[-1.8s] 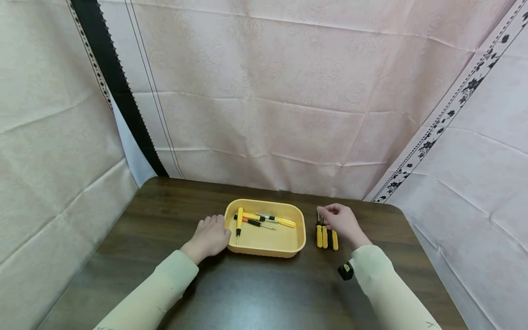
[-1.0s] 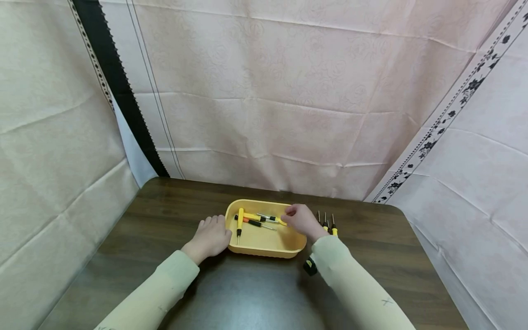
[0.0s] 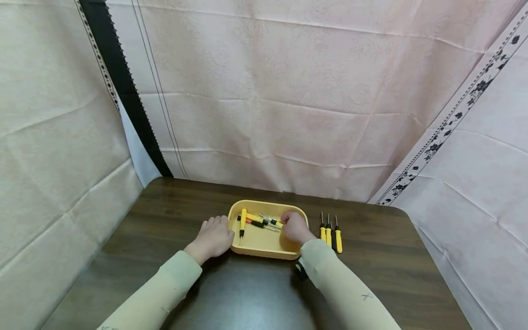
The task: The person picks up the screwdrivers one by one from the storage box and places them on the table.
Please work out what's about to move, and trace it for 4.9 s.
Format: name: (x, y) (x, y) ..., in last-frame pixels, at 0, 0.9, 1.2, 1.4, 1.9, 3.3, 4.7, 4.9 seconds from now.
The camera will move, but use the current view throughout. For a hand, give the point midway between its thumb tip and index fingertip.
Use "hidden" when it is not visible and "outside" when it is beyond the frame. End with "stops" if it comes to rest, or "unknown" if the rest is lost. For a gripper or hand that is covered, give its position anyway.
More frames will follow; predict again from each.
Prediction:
yellow-handled screwdriver: (279, 224) (278, 224) (276, 220) (276, 218) (294, 209) (342, 222) (345, 236) (344, 236)
right hand: (282, 225) (278, 225) (276, 223) (277, 222) (294, 212) (341, 225) (343, 239) (342, 240)

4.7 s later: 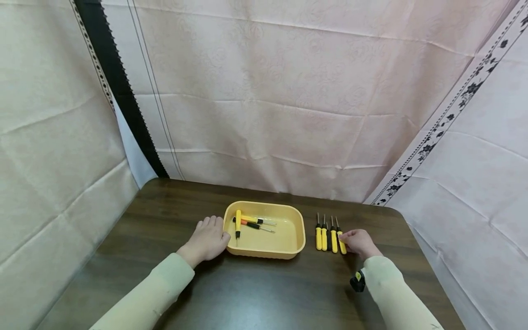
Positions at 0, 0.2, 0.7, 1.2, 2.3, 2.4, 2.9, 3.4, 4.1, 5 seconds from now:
right hand: (339, 239) (338, 240) (339, 239) (339, 239) (328, 212) (319, 210) (272, 214) (245, 224) (238, 229) (238, 229)

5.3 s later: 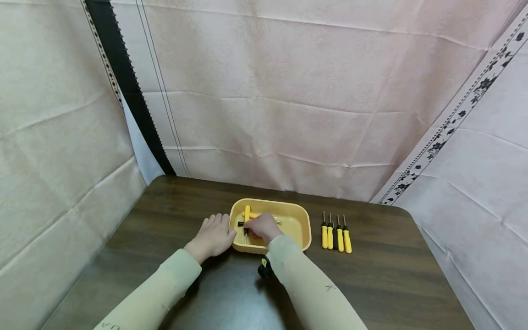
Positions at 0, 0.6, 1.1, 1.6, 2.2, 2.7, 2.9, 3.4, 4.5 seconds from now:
yellow-handled screwdriver: (247, 224) (264, 217) (285, 211) (314, 213) (338, 221) (350, 228) (353, 230) stops
right hand: (244, 226) (262, 217) (282, 210) (311, 211) (336, 218) (347, 226) (350, 229) (353, 232) (352, 234)

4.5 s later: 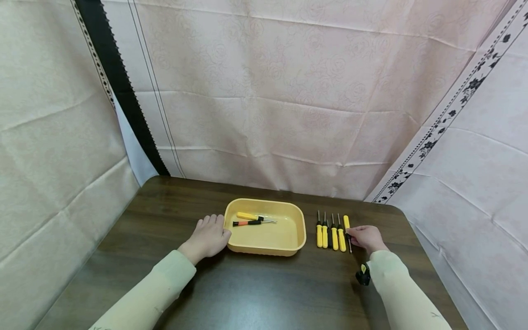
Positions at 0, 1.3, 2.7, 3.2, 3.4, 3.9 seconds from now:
right hand: (346, 232) (346, 224) (270, 211) (257, 219) (257, 219) (254, 222)

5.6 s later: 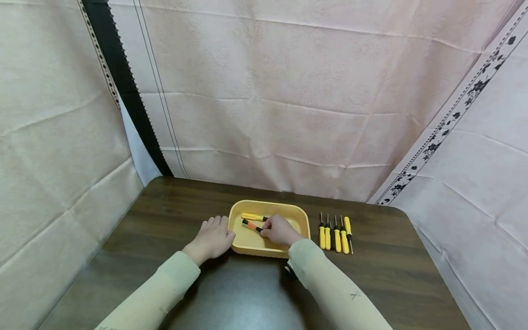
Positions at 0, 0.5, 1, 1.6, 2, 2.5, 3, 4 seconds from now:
black and orange screwdriver: (261, 230) (269, 218) (283, 207) (317, 205) (341, 213) (356, 228) (356, 235) (353, 236)
right hand: (260, 234) (271, 223) (284, 211) (316, 208) (340, 216) (354, 230) (354, 237) (353, 238)

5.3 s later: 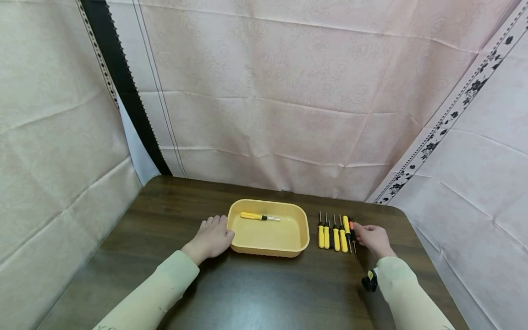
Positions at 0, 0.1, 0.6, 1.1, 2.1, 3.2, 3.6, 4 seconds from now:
right hand: (354, 228) (352, 222) (331, 205) (303, 202) (267, 213) (260, 219) (261, 220) (259, 223)

